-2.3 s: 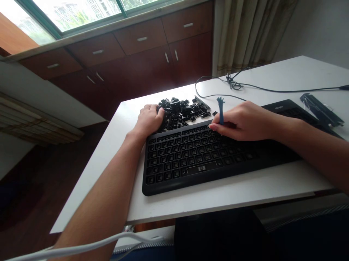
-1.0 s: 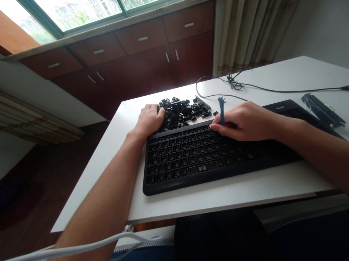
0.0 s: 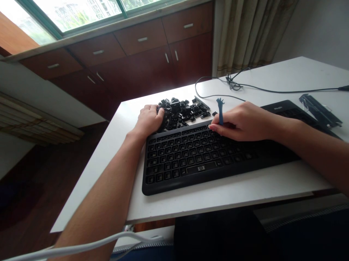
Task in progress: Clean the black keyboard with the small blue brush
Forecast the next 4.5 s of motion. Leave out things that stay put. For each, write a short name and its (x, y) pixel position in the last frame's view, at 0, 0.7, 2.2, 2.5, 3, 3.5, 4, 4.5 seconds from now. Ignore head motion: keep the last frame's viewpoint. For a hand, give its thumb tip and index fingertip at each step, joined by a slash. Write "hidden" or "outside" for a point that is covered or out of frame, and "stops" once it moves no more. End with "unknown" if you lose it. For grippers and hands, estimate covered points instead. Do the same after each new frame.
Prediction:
small blue brush: (221, 120) (221, 120) (220, 119) (221, 118) (225, 118) (226, 119) (226, 120) (228, 116)
right hand: (214, 129)/(216, 130) (213, 130)/(216, 130) (213, 129)/(215, 129) (213, 129)/(216, 129) (216, 120)/(220, 124) unknown

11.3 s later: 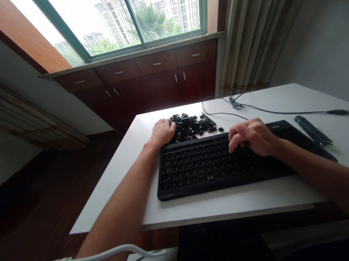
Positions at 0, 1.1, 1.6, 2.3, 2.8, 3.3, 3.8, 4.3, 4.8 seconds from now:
small blue brush: (242, 140) (232, 140) (238, 134) (243, 128) (234, 132) (238, 130) (229, 137) (229, 137) (237, 131)
right hand: (237, 127)/(232, 153) (223, 149)/(244, 153) (225, 142)/(234, 149) (226, 140)/(220, 139) (224, 143)/(229, 150) (225, 141)/(225, 144) (222, 146)/(243, 149) (222, 148)/(242, 150) (225, 144)/(227, 145)

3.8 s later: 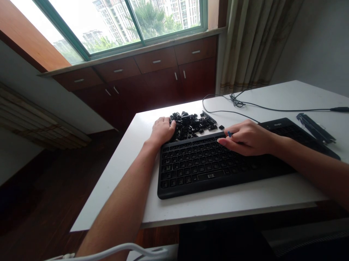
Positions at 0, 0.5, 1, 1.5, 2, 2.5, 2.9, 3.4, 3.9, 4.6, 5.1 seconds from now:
small blue brush: (230, 135) (230, 135) (238, 129) (237, 126) (237, 125) (234, 127) (234, 129) (232, 126) (236, 126) (227, 135) (233, 138)
right hand: (223, 144)/(244, 147) (223, 146)/(243, 148) (226, 142)/(228, 143) (225, 140)/(223, 140) (226, 137)/(217, 132) (226, 139)/(215, 136) (231, 136)/(215, 131) (225, 132)/(230, 96) (228, 133)/(233, 137) (222, 142)/(220, 141) (224, 142)/(227, 144)

